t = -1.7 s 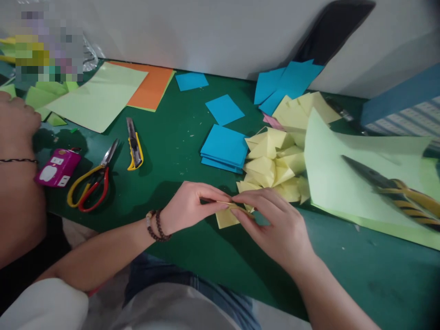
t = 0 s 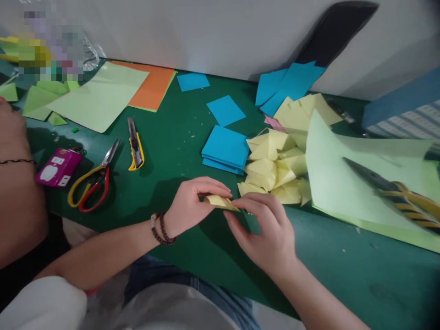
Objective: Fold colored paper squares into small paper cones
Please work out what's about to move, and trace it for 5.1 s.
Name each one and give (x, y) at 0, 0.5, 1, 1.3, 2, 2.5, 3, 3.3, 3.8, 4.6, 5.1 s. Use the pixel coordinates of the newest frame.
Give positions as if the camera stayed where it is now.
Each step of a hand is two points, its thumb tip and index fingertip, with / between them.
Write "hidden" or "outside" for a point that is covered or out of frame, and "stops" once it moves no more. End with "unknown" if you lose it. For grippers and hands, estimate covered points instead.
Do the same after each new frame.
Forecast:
yellow folded paper cone: (221, 203) (227, 210) (228, 219) (226, 217) (228, 200) (228, 205) (223, 203) (243, 214) (232, 221) (227, 216) (229, 220)
left hand: (219, 199)/(233, 200) (225, 201)/(236, 206) (223, 209)/(219, 222) (221, 208)/(221, 221) (222, 201)/(232, 192) (223, 203)/(232, 200) (222, 197)/(233, 195) (226, 207)/(236, 184) (234, 217)/(236, 188) (234, 231)/(237, 195) (235, 225)/(235, 200)
right hand: (232, 208)/(233, 203) (234, 202)/(235, 204) (236, 202)/(234, 206) (235, 202)/(232, 202) (237, 204)/(241, 200) (232, 206)/(231, 200) (231, 213)/(232, 200) (250, 209)/(252, 203) (246, 216)/(241, 225) (242, 208)/(247, 201) (236, 213)/(238, 203)

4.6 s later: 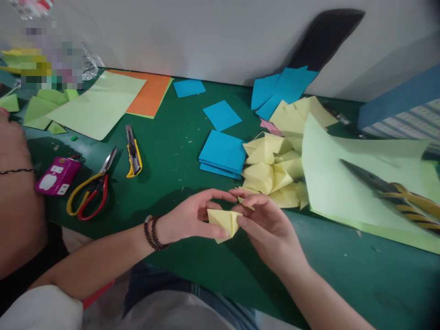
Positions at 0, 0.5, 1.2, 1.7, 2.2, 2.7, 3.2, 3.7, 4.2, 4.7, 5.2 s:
yellow folded paper cone: (224, 223) (226, 226) (220, 227) (225, 218) (228, 215) (226, 218) (225, 218) (227, 211) (234, 220) (298, 154) (279, 155)
left hand: (231, 238)/(234, 201) (232, 231)/(233, 206) (227, 222)/(234, 205) (225, 210)/(237, 191) (224, 212)/(234, 189) (223, 211)/(233, 193) (225, 210)/(230, 194) (224, 206)/(224, 183) (225, 211)/(232, 192) (214, 186)/(220, 182) (203, 173)/(210, 161)
right hand: (239, 214)/(244, 207) (233, 220)/(235, 209) (232, 219)/(232, 203) (235, 215)/(241, 185) (225, 222)/(228, 185) (224, 220)/(225, 185) (226, 217)/(224, 184) (246, 205)/(238, 188) (244, 230)/(237, 215) (286, 153)/(287, 148) (302, 232)/(284, 243)

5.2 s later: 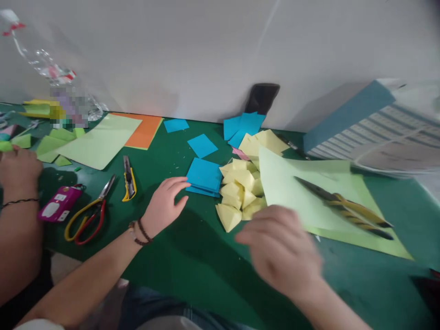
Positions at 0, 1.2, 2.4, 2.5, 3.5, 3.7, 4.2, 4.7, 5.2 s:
blue paper square: (202, 146) (206, 142) (229, 148) stops
blue paper square: (204, 175) (204, 175) (216, 213) (213, 217) (197, 233) (196, 231) (196, 233) stops
left hand: (187, 194)/(193, 184) (207, 150)/(205, 146) (215, 232)/(220, 227) (203, 236)/(210, 233) (187, 237)/(180, 247) (186, 237)/(181, 247) (185, 235)/(194, 235) stops
right hand: (249, 233)/(236, 241) (221, 234)/(214, 239) (230, 224)/(217, 220) (228, 228)/(218, 227) (212, 239)/(207, 220) (212, 236)/(207, 229) (211, 234)/(203, 228) stops

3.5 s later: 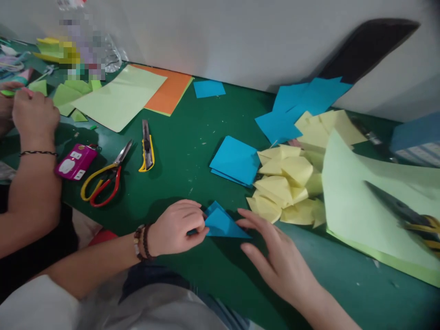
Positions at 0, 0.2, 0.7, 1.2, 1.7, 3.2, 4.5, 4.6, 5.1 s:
blue paper square: (221, 224) (219, 220) (217, 220) (218, 221) (218, 221) (219, 226) (216, 229) (209, 235) (213, 243)
left hand: (208, 224)/(198, 234) (206, 225)/(200, 233) (205, 222)/(215, 223) (205, 222)/(214, 223) (203, 222)/(214, 221) (198, 222)/(215, 222) (188, 221)/(214, 222) (187, 220)/(197, 234) (188, 226)/(197, 233)
right hand: (240, 235)/(236, 212) (238, 230)/(232, 220) (236, 227)/(225, 217) (239, 226)/(224, 216) (238, 226)/(224, 216) (244, 240)/(246, 242) (236, 255)/(239, 239) (239, 257)/(229, 238) (236, 259)/(224, 252)

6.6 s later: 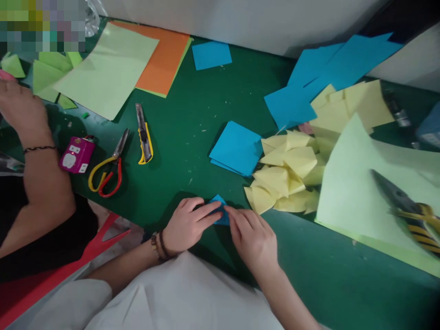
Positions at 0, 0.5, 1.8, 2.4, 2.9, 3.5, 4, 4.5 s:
left hand: (209, 218)/(222, 215) (208, 216)/(222, 213) (208, 216)/(221, 213) (211, 218)/(221, 213) (209, 218)/(221, 213) (203, 213)/(220, 212) (201, 207)/(219, 211) (202, 211)/(219, 212)
right hand: (231, 215)/(225, 207) (231, 214)/(225, 206) (231, 213)/(225, 205) (221, 250)/(216, 244) (232, 246)/(230, 240) (234, 230)/(231, 226) (204, 221)/(204, 227) (218, 233)/(216, 226)

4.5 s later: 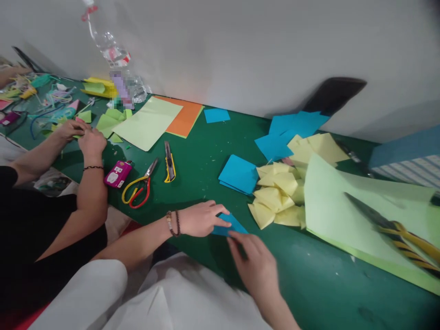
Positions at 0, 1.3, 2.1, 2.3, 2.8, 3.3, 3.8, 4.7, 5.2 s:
blue paper square: (230, 225) (230, 226) (230, 232) (230, 232) (230, 219) (227, 220) (227, 223) (222, 218) (217, 211)
left hand: (215, 224)/(229, 226) (221, 233)/(220, 212) (218, 215)/(217, 208) (216, 212)/(217, 207) (228, 220)/(218, 205) (226, 222)/(221, 230) (227, 224)/(218, 232) (223, 218)/(218, 224) (218, 216)/(209, 221)
right hand: (230, 240)/(228, 235) (243, 238)/(241, 234) (238, 231)/(245, 247) (239, 230)/(244, 244) (234, 227)/(239, 240) (232, 227)/(232, 235) (240, 234)/(246, 242) (233, 216)/(231, 217) (229, 213)/(231, 215)

